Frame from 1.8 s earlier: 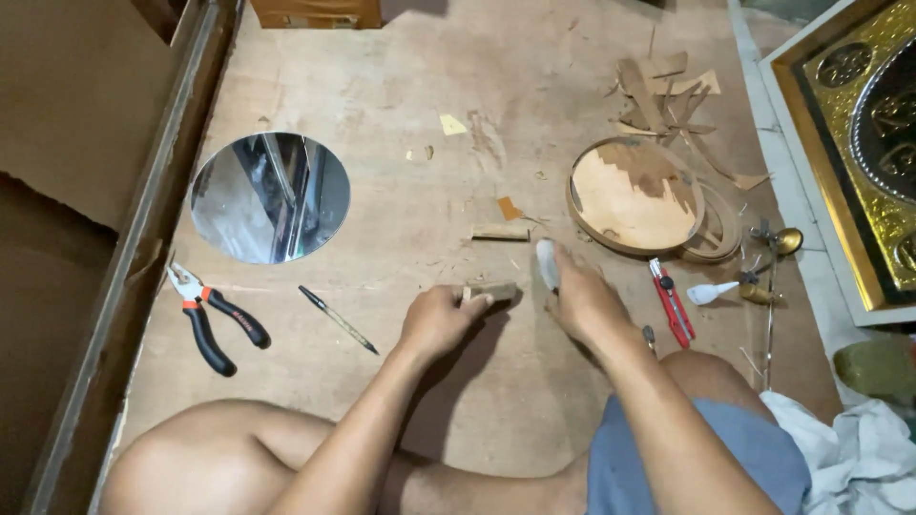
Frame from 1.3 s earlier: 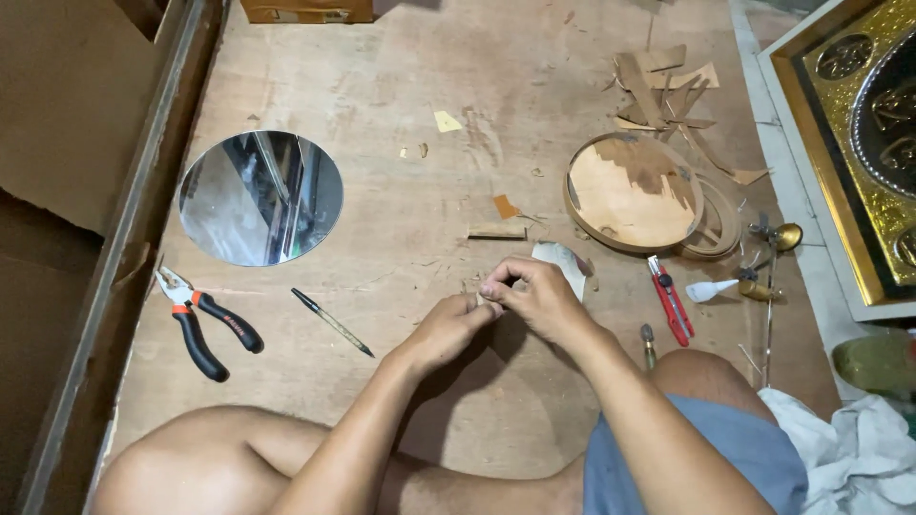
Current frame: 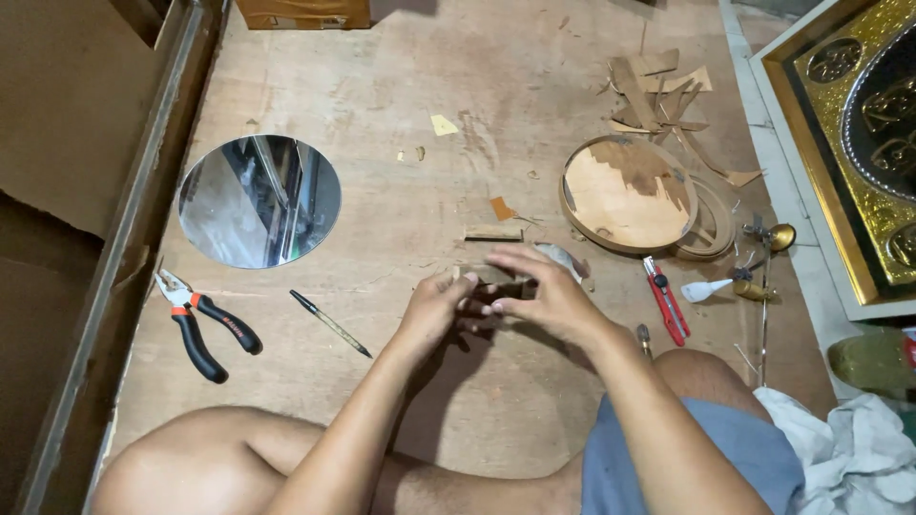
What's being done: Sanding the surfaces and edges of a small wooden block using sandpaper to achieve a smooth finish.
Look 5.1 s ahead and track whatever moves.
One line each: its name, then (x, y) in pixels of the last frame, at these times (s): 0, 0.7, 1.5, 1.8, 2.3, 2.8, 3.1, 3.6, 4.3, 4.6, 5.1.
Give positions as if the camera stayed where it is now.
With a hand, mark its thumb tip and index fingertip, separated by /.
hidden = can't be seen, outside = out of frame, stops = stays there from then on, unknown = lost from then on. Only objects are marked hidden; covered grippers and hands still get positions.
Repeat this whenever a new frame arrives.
small wooden block: (484, 290) (465, 274) (480, 279) (481, 282) (452, 294) (452, 290) (480, 265) (483, 275) (457, 289) (480, 284) (476, 288)
folded sandpaper piece: (560, 260) (548, 274) (467, 287) (464, 296) (476, 285) (475, 281) (549, 268) (558, 266) (482, 282) (465, 301) (525, 266)
left hand: (470, 278)/(481, 287) (456, 290)/(451, 280) (453, 291)/(429, 269) (453, 294)/(428, 274) (453, 305)/(433, 280) (463, 302)/(434, 280) (470, 284)/(430, 259) (471, 294)/(435, 265) (454, 298)/(437, 269) (446, 296)/(435, 276) (457, 304)/(434, 275)
right hand: (495, 309)/(486, 258) (526, 332)/(547, 288) (474, 334)/(455, 284) (464, 346)/(449, 293) (468, 327)/(469, 282) (484, 320)/(469, 273) (523, 279)/(548, 235) (531, 257)/(531, 262) (486, 325)/(469, 281) (467, 340)/(444, 292) (504, 293)/(506, 265)

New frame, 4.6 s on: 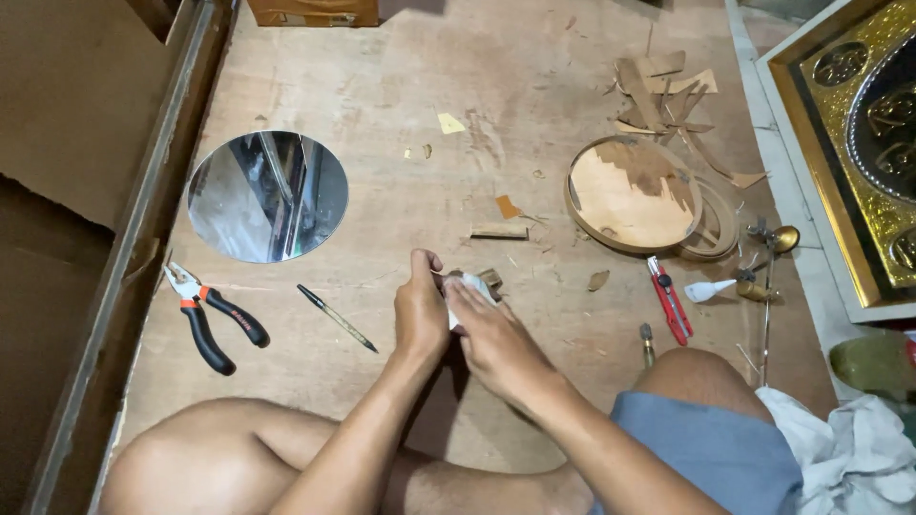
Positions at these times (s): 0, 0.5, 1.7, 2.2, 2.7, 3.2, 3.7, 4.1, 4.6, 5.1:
small wooden block: (481, 280) (477, 284) (486, 287) (489, 282) (476, 280) (463, 284) (466, 283) (463, 279) (458, 283) (483, 267)
folded sandpaper piece: (467, 296) (526, 263) hidden (538, 272) (541, 273) (496, 273) (494, 276) (492, 268) (483, 265) (469, 284)
left hand: (447, 292)/(437, 271) (458, 299)/(436, 271) (475, 303)/(452, 264) (472, 300)/(445, 263) (464, 299)/(436, 261) (458, 298)/(435, 266) (466, 297)/(453, 289) (466, 289)/(451, 291) (460, 296)/(452, 295) (455, 292)/(453, 295)
right hand: (468, 335)/(445, 287) (504, 290)/(506, 262) (496, 284)/(498, 278) (528, 262)/(533, 263) (532, 319)/(544, 301) (484, 314)/(481, 266) (487, 318)/(482, 266) (481, 306)/(478, 257) (475, 309)/(469, 259) (467, 325)/(455, 277)

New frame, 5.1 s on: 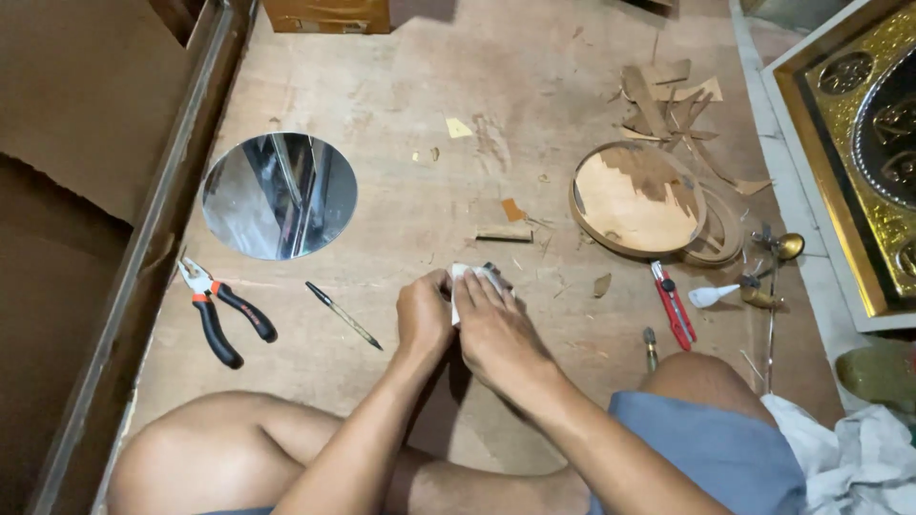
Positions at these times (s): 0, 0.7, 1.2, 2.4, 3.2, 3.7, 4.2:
small wooden block: (485, 272) (478, 279) (462, 296) (466, 291) (479, 273) (464, 287) (468, 255)
folded sandpaper piece: (471, 288) (465, 293) (490, 280) (490, 270) (467, 283) (492, 282) (541, 286)
left hand: (457, 296)/(456, 298) (461, 304)/(451, 308) (468, 308)/(451, 306) (465, 302)/(454, 305) (458, 275)/(446, 273) (473, 297)/(443, 274) (458, 261)/(446, 243)
right hand: (468, 328)/(458, 281) (470, 335)/(461, 284) (477, 318)/(472, 275) (485, 304)/(476, 266) (476, 322)/(449, 274) (486, 319)/(472, 273) (569, 253)/(597, 229)

